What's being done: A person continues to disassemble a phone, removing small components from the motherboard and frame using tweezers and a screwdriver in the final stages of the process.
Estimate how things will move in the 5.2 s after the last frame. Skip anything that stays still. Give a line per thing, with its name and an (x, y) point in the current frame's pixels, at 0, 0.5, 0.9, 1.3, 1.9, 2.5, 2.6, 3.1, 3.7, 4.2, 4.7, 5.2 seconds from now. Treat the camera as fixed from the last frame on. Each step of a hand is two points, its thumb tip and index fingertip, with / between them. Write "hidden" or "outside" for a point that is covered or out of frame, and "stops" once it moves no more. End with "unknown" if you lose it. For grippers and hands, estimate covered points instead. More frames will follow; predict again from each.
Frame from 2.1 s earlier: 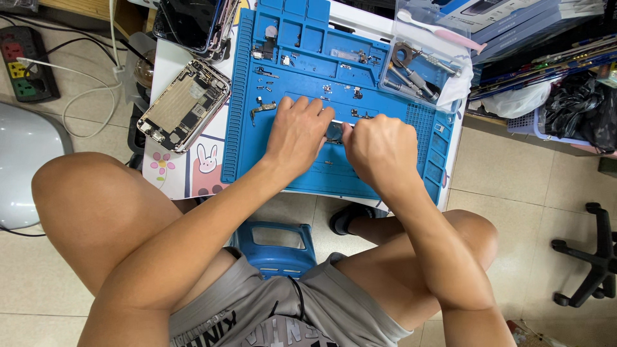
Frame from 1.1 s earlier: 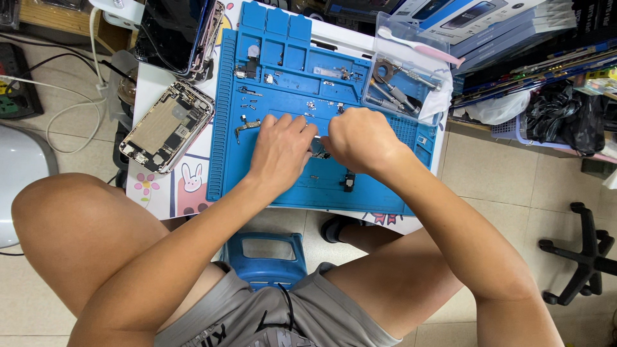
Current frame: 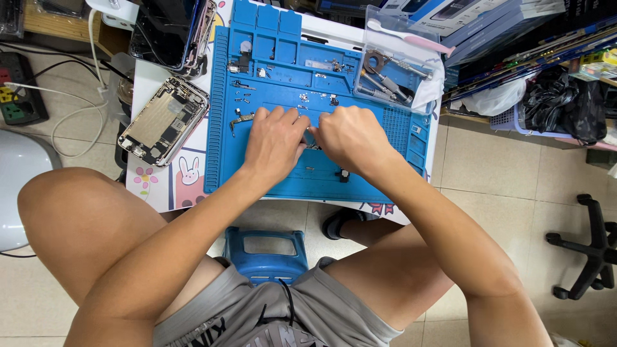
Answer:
right hand: (323, 125)/(331, 126) (317, 117)/(315, 112) (319, 125)/(314, 113) (318, 128)/(314, 116) (319, 129)/(310, 113) (319, 128)/(313, 110) (318, 127)/(314, 113) (319, 134)/(311, 117) (317, 126)/(313, 120) (321, 124)/(321, 126) (319, 127)/(314, 117) (325, 129)/(320, 120)

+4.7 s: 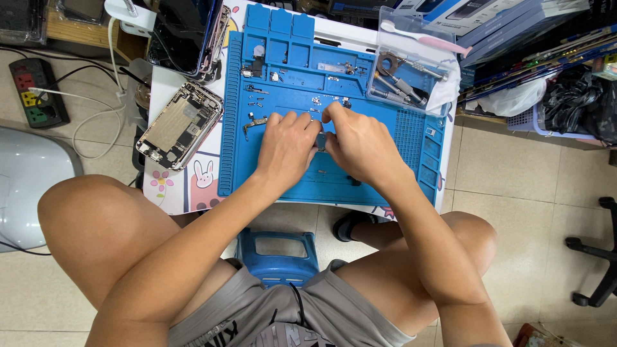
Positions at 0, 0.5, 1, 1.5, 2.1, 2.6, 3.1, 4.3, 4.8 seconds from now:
teal-handled screwdriver: hidden hidden hidden hidden hidden hidden hidden (451, 97) (428, 79)
right hand: (332, 132)/(328, 122) (338, 133)/(333, 125) (338, 136)/(329, 124) (332, 126)/(333, 125) (330, 130)/(326, 124) (330, 137)/(321, 122) (331, 135)/(325, 121) (446, 99)/(446, 84) (428, 83)/(426, 71)

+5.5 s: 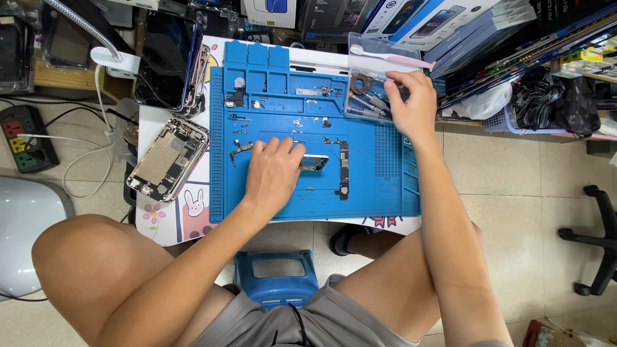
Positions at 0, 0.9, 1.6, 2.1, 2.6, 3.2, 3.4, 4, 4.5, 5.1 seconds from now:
thin dark pry tool: hidden hidden (335, 176) (318, 172) (316, 173) (316, 171) (316, 172) (315, 171) (337, 164) (390, 104)
right hand: (388, 81)/(387, 75) (389, 76)/(385, 77) (331, 175)/(325, 172) (319, 176)/(317, 174) (319, 174)/(318, 172) (319, 174)/(316, 174) (317, 174)/(316, 173) (318, 173)/(315, 174) (339, 168)/(335, 164) (396, 103)/(395, 99)

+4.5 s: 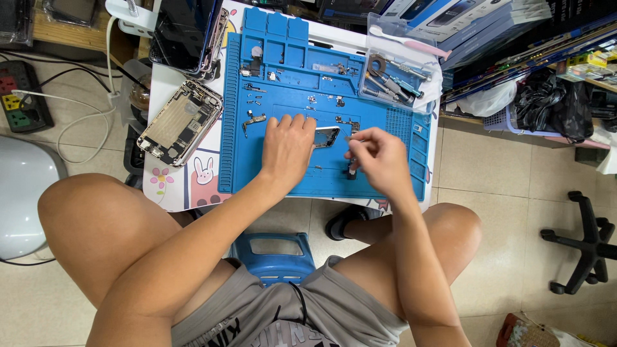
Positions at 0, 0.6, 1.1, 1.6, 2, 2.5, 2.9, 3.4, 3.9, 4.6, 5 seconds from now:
thin dark pry tool: (351, 141) (407, 85) (397, 63) (393, 63) (391, 62) (397, 52) (392, 56) (384, 50) hidden hidden hidden
silver-grey screwdriver: (393, 88) (393, 88) (393, 88) (393, 88) (393, 88) (393, 88) (393, 88) (393, 88) (393, 88) (393, 86) (417, 88)
right hand: (352, 144)/(348, 141) (413, 85)/(413, 80) (401, 65)/(399, 60) (414, 60)/(410, 56) (392, 69)/(394, 74) (404, 53)/(404, 55) (395, 52)/(395, 52) (383, 52)/(384, 44) (409, 54)/(404, 47) (404, 99)/(405, 93) (430, 86)/(432, 83)

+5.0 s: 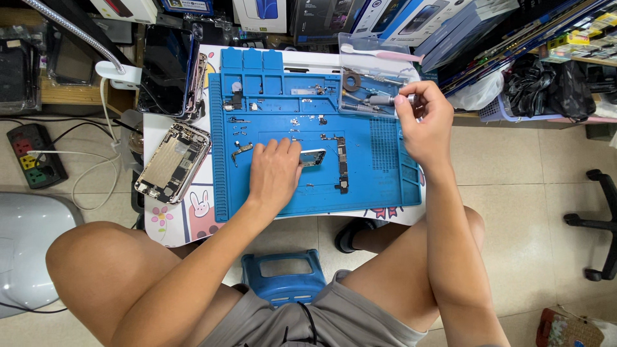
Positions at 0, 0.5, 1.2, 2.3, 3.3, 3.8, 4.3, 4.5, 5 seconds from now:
silver-grey screwdriver: (388, 100) (333, 160) (328, 152) (328, 154) (321, 149) (316, 149) (314, 149) stops
right hand: (400, 97)/(401, 94) (325, 149)/(337, 154) (319, 151)/(329, 151) (318, 152)/(328, 152) (317, 144)/(320, 144) (319, 139)/(317, 140) (313, 144)/(315, 144) (313, 143)/(309, 140) (312, 145)/(309, 142)

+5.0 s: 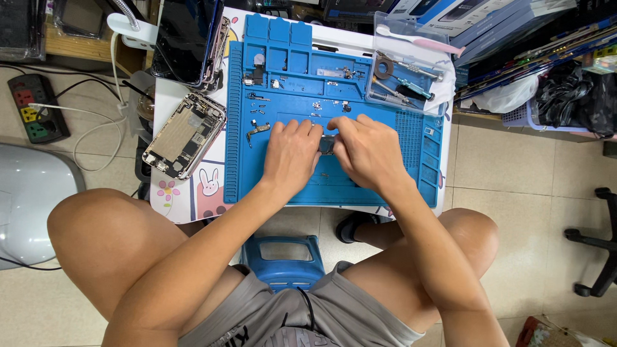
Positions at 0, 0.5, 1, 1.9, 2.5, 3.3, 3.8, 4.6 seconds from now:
right hand: (338, 133)/(333, 129) (346, 134)/(338, 129) (343, 135)/(339, 133) (333, 145)/(330, 137) (335, 138)/(341, 138) (327, 132)/(334, 135) (334, 129)/(336, 130) (340, 128)/(339, 129)

